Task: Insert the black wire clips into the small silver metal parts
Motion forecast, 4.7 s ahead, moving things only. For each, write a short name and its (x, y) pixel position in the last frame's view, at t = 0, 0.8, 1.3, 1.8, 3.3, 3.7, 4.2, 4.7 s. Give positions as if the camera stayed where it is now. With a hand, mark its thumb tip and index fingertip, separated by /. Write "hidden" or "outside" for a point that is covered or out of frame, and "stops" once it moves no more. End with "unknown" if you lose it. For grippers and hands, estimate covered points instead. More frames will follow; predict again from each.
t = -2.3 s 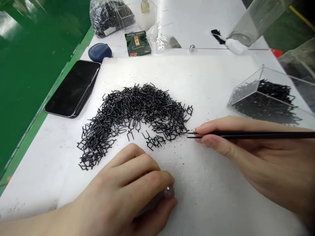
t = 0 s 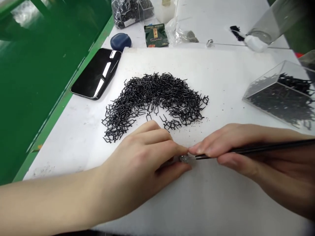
black tweezers: (261, 149) (248, 153) (245, 153) (240, 152) (244, 150) (247, 153) (245, 149) (235, 149)
left hand: (185, 159)/(187, 158) (184, 158)/(182, 164) (185, 159)/(180, 163) (185, 162)/(181, 163) (185, 160)/(180, 163) (199, 160)/(190, 156) (187, 159)/(182, 164) (185, 158)/(183, 161)
right hand: (210, 162)/(207, 162) (210, 166)/(204, 160) (209, 170)/(199, 153) (210, 161)/(203, 154) (213, 160)/(205, 155) (214, 166)/(203, 160) (213, 162)/(203, 155) (184, 177)/(176, 138)

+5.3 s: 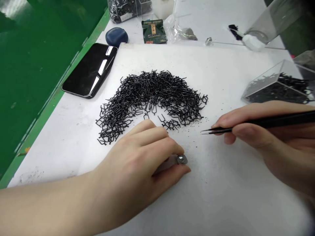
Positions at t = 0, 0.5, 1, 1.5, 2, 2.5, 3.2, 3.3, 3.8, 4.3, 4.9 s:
black tweezers: (266, 123) (275, 121) (267, 122) (261, 125) (256, 147) (253, 154) (249, 154) (248, 154) (248, 151) (247, 151) (249, 153)
left hand: (183, 158)/(180, 160) (175, 159)/(189, 159) (176, 156)/(178, 162) (182, 158)/(178, 164) (181, 157)/(176, 163) (181, 157)/(176, 164) (184, 159)/(176, 169) (183, 158)/(175, 168) (182, 159)/(177, 166) stops
right hand: (230, 129)/(224, 125) (213, 126)/(211, 121) (212, 127)/(209, 120) (209, 130)/(209, 118) (213, 161)/(208, 158) (212, 169)/(203, 161) (212, 168)/(206, 160) (214, 170)/(210, 163) (214, 164)/(210, 161) (209, 161)/(205, 160) (212, 164)/(205, 161)

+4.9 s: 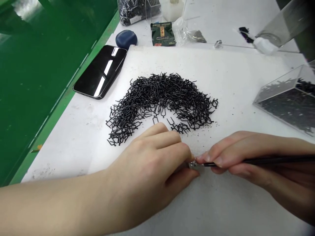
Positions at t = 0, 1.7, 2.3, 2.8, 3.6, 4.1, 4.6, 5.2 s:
black tweezers: (263, 161) (274, 176) stops
small silver metal block: (193, 165) (191, 164) (190, 166) (191, 169) (200, 154) (204, 146) (207, 149) (207, 152)
black wire clip: hidden hidden (169, 126) (249, 120) (248, 144) (232, 145) (239, 155) (237, 157)
left hand: (194, 163)/(187, 167) (190, 169)/(194, 165) (189, 170)/(193, 170) (188, 175)/(200, 171) (215, 170)/(206, 151) (218, 158)/(216, 138) (217, 166)/(212, 139) (221, 171)/(215, 144)

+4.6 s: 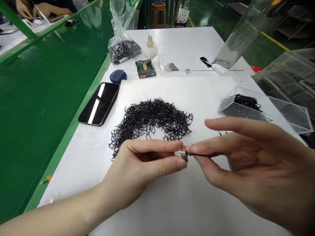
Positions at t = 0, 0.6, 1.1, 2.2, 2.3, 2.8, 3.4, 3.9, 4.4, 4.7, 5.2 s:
small silver metal block: (182, 154) (181, 156) (182, 156) (182, 158) (182, 159) (184, 164) (184, 161) (185, 170) (185, 177) stops
black wire clip: (196, 155) (196, 156) (196, 156) (196, 160) (197, 161) (199, 165) (200, 162) (213, 136) (211, 139) (208, 141) (208, 144)
left hand: (189, 165)/(183, 147) (191, 167)/(184, 150) (193, 168)/(186, 150) (194, 171)/(180, 156) (194, 172)/(179, 157) (195, 179)/(181, 162) (194, 179)/(182, 162) (187, 164)/(194, 159) (190, 183)/(197, 176) (193, 190)/(213, 146) (183, 181)/(219, 153)
right hand: (196, 157)/(205, 122) (197, 159)/(206, 115) (196, 156)/(202, 122) (194, 157)/(202, 150) (195, 158)/(202, 152) (197, 161)/(206, 162) (198, 162)/(205, 160) (203, 139)/(221, 117) (202, 141)/(220, 121) (202, 142)/(221, 120) (202, 146)/(213, 134)

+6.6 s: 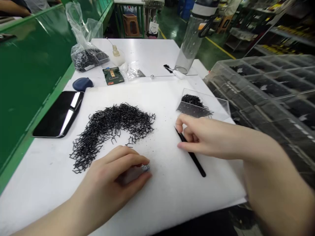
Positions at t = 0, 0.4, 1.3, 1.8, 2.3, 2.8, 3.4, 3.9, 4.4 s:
black tweezers: (191, 153) (190, 97) (181, 118) (180, 120) (180, 117) (173, 137) (173, 142) stops
left hand: (145, 170)/(149, 167) (145, 172)/(146, 169) (141, 167)/(150, 165) (141, 167)/(150, 166) (140, 168)/(149, 167) (145, 165)/(147, 164) stops
right hand: (181, 146)/(183, 137) (165, 118)/(158, 121) (161, 131)/(157, 129) (162, 132)/(157, 131) (160, 129)/(157, 129) (158, 153)/(153, 155) (161, 162)/(152, 159) stops

